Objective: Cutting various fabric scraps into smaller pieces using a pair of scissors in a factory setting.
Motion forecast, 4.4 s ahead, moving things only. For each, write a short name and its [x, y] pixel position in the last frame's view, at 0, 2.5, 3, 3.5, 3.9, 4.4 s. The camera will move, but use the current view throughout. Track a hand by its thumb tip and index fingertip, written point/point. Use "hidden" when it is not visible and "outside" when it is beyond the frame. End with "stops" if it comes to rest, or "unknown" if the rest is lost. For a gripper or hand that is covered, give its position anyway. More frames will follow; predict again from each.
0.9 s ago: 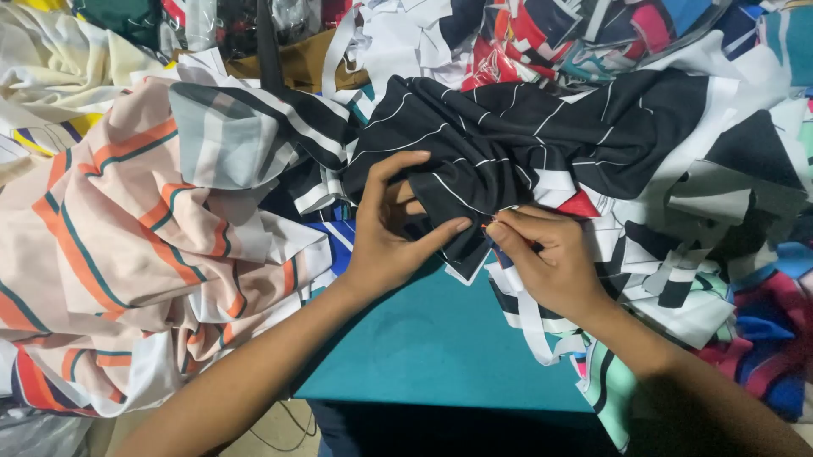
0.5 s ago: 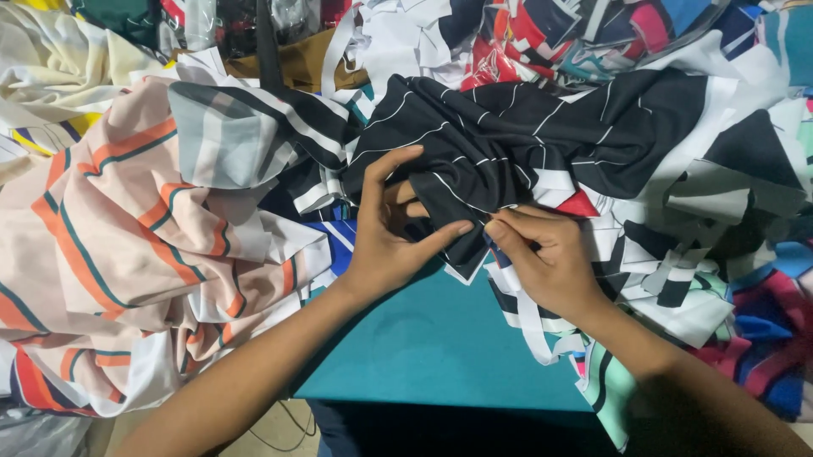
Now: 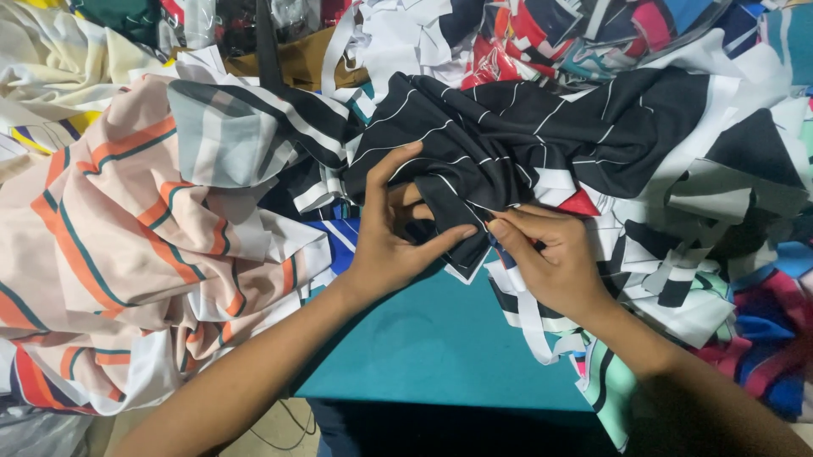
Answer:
black fabric with thin white stripes: [521, 142] [504, 140] [516, 134] [523, 139] [533, 139] [533, 132]
orange-handled scissors: [495, 234] [493, 210] [515, 195] [520, 207] [604, 159] [604, 162]
right hand: [496, 221]/[475, 215] [511, 204]/[507, 242] [530, 180]/[507, 197] [485, 219]/[506, 222] [590, 164]/[577, 192] [588, 165]/[564, 182]

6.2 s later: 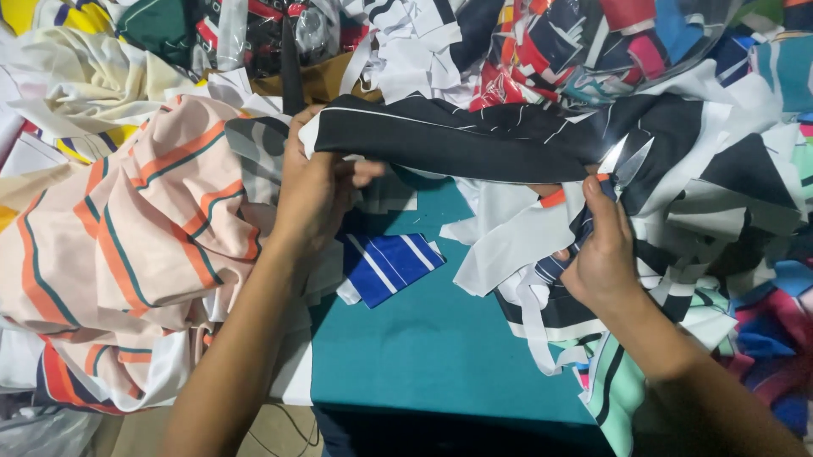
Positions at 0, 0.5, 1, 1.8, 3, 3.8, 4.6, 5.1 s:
black fabric with thin white stripes: [527, 142] [527, 155] stops
orange-handled scissors: [607, 184] [536, 228] [522, 248] [515, 232] [498, 241] stops
left hand: [345, 130]/[338, 111] [378, 162]/[420, 158] [480, 235]/[471, 236] [450, 195]/[433, 183] [480, 219]/[465, 220] [483, 223]/[468, 228] [486, 235]/[470, 235] [491, 241]/[475, 231]
right hand: [582, 187]/[567, 204] [536, 236]/[513, 233] [489, 260]/[488, 255] [521, 239]/[493, 234] [501, 233]/[481, 234] [499, 235]/[479, 235] [501, 234]/[486, 241] [501, 235]/[487, 244]

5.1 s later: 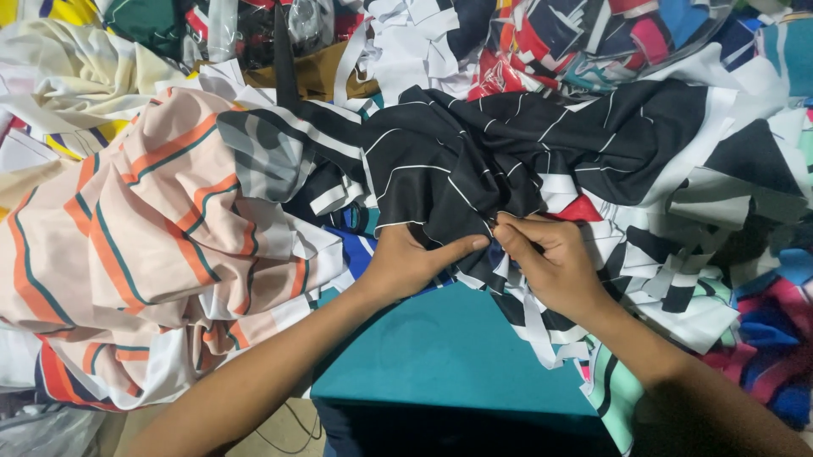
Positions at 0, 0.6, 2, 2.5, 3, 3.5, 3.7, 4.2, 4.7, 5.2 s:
left hand: [491, 233]/[474, 222] [492, 237]/[469, 219] [481, 216]/[454, 205] [476, 211]/[450, 185] [473, 214]/[449, 187] [474, 214]/[449, 202] [479, 213]/[452, 202] [487, 218]/[463, 196] [474, 213]/[445, 189] [484, 216]/[457, 186]
right hand: [501, 226]/[487, 236] [506, 225]/[492, 240] [499, 226]/[479, 222] [500, 230]/[482, 218] [500, 227]/[479, 214] [500, 230]/[479, 217] [500, 230]/[477, 217] [502, 231]/[481, 223] stops

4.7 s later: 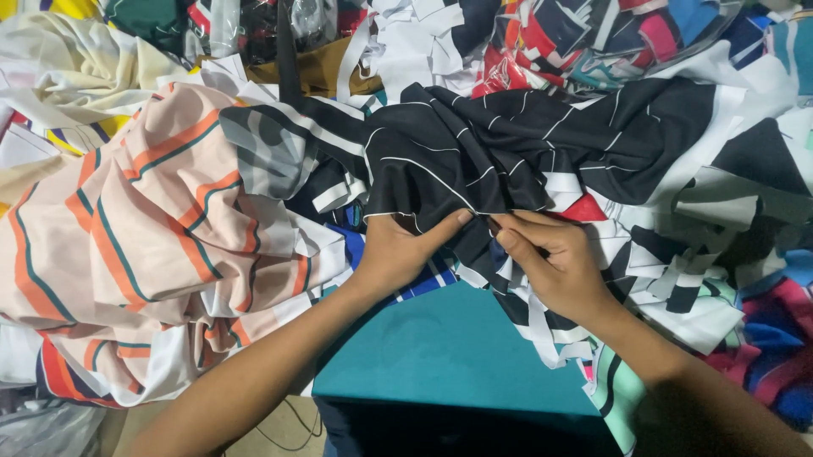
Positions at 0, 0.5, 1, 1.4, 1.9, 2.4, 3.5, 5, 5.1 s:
left hand: [475, 210]/[446, 186] [486, 213]/[458, 183] [476, 215]/[458, 187] [479, 216]/[459, 200] [478, 203]/[450, 189] [484, 202]/[459, 186] [484, 210]/[465, 191] [485, 232]/[471, 198] [485, 230]/[471, 198]

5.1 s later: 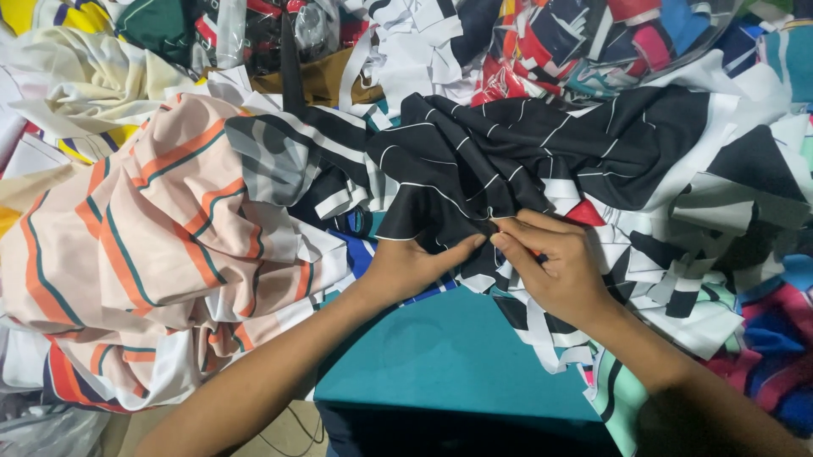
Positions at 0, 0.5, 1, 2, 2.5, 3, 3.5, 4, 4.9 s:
left hand: [485, 236]/[471, 205] [465, 213]/[457, 204] [476, 212]/[463, 212] [479, 222]/[472, 209] [484, 231]/[474, 218] [489, 229]/[480, 218] [495, 242]/[486, 222] [496, 237]/[488, 214] [473, 234]/[475, 218]

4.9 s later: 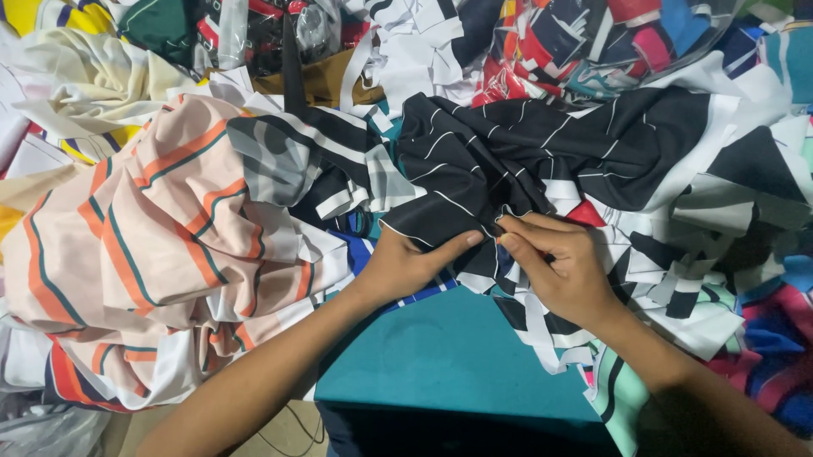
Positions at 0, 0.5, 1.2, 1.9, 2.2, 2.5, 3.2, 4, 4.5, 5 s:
orange-handled scissors: [499, 241] [499, 244] [498, 244] [499, 245] [498, 244] [497, 247] [500, 243] [497, 243] [500, 242] [521, 241]
left hand: [473, 235]/[475, 219] [483, 244]/[485, 224] [482, 243]/[487, 228] [488, 250]/[491, 237] [490, 252]/[493, 239] [486, 257]/[485, 252] [472, 219]/[473, 221] [477, 227]/[476, 231] [478, 238]/[481, 237] [475, 229]/[485, 225]
right hand: [511, 236]/[492, 223] [507, 235]/[490, 220] [507, 239]/[491, 222] [509, 238]/[489, 223] [512, 240]/[488, 229] [514, 240]/[492, 231] [517, 236]/[490, 232] [508, 239]/[481, 234] [509, 242]/[483, 244] [492, 245]/[499, 258]

